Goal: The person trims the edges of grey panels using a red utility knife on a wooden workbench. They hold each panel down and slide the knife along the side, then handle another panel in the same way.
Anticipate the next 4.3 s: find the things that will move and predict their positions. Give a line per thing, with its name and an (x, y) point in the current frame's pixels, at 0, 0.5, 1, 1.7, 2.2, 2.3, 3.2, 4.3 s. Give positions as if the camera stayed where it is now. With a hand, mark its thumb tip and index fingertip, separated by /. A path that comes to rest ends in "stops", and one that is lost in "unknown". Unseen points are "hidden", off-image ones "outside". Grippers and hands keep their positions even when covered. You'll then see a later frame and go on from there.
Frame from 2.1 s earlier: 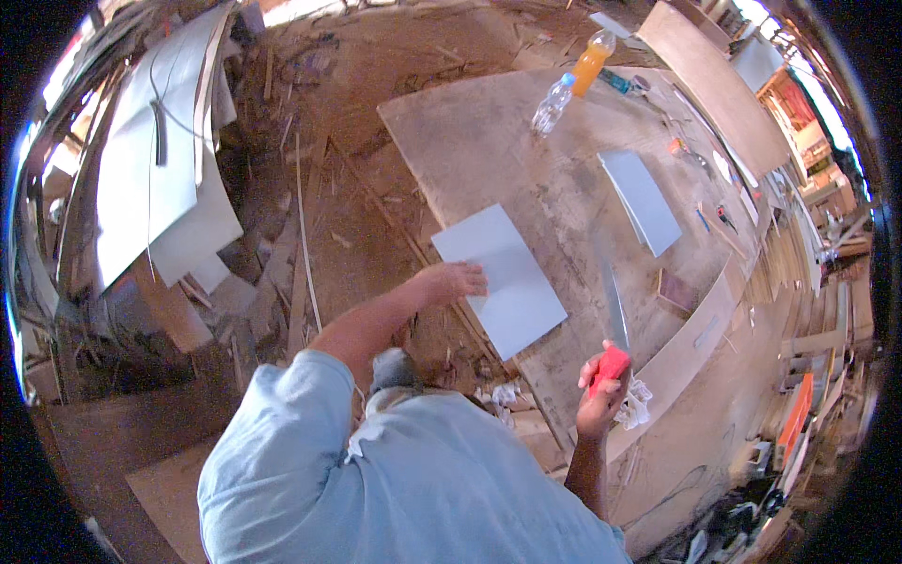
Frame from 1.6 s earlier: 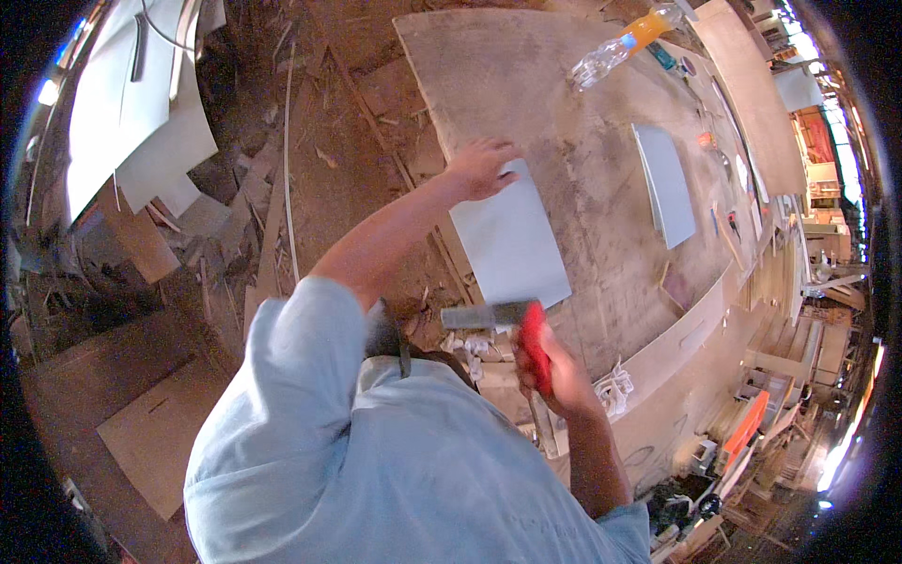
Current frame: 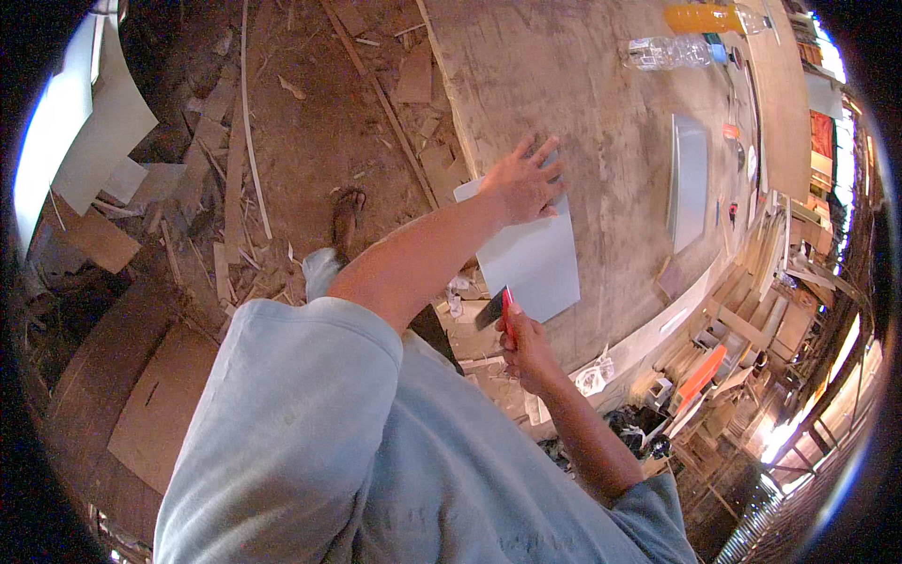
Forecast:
red-handled hand saw: (500, 306) (484, 288) (483, 289) (499, 284) (507, 276) (506, 276) (493, 262) (491, 249)
right hand: (507, 295)/(496, 322) (495, 280)/(484, 309) (498, 277)/(487, 307) (515, 272)/(500, 308) (524, 266)/(509, 297) (524, 262)/(510, 296) (503, 252)/(495, 287) (501, 231)/(492, 271)

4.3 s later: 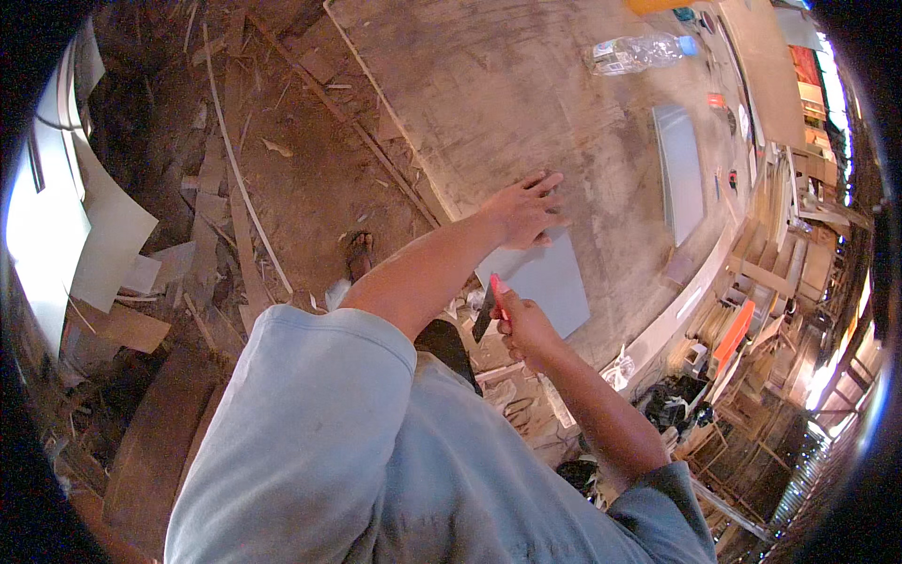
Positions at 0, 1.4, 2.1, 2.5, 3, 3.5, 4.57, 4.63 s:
red-handled hand saw: (490, 298) (474, 277) (472, 276) (475, 310) (503, 360) (512, 365) (539, 379) (538, 379)
left hand: (547, 245)/(568, 220) (540, 246)/(566, 219) (540, 244)/(564, 219) (504, 224)/(523, 196) (416, 209)/(414, 202) (361, 240)/(364, 201) (510, 299)/(522, 266) (533, 265)/(538, 223)
right hand: (497, 282)/(496, 316) (474, 260)/(478, 290) (472, 250)/(468, 282) (479, 302)/(470, 326) (513, 367)/(497, 378) (522, 370)/(506, 379) (534, 376)/(528, 368) (542, 365)/(534, 360)

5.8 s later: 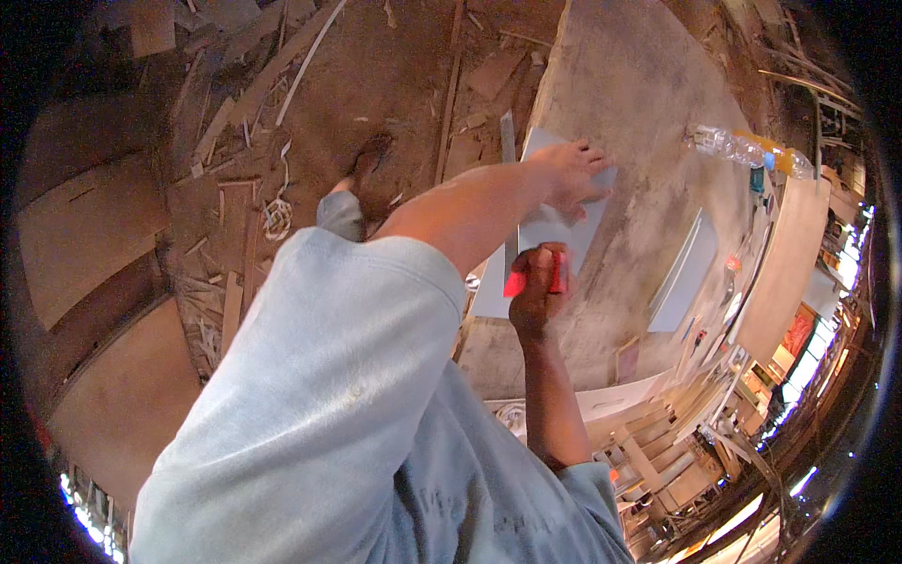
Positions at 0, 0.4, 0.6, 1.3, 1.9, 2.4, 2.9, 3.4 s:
red-handled hand saw: (512, 257) (495, 272) (506, 273) (483, 293) (482, 299) (479, 314) (458, 338) (454, 387)
grey rectangular panel: (547, 226) (550, 229) (545, 227) (543, 227) (541, 228) (540, 226) (528, 219) (531, 205)
right hand: (536, 243)/(522, 255) (519, 251)/(512, 254) (523, 271)/(508, 282) (500, 286)/(492, 296) (500, 309)/(491, 313) (492, 325)/(484, 326) (487, 357)/(474, 367) (480, 390)/(456, 390)

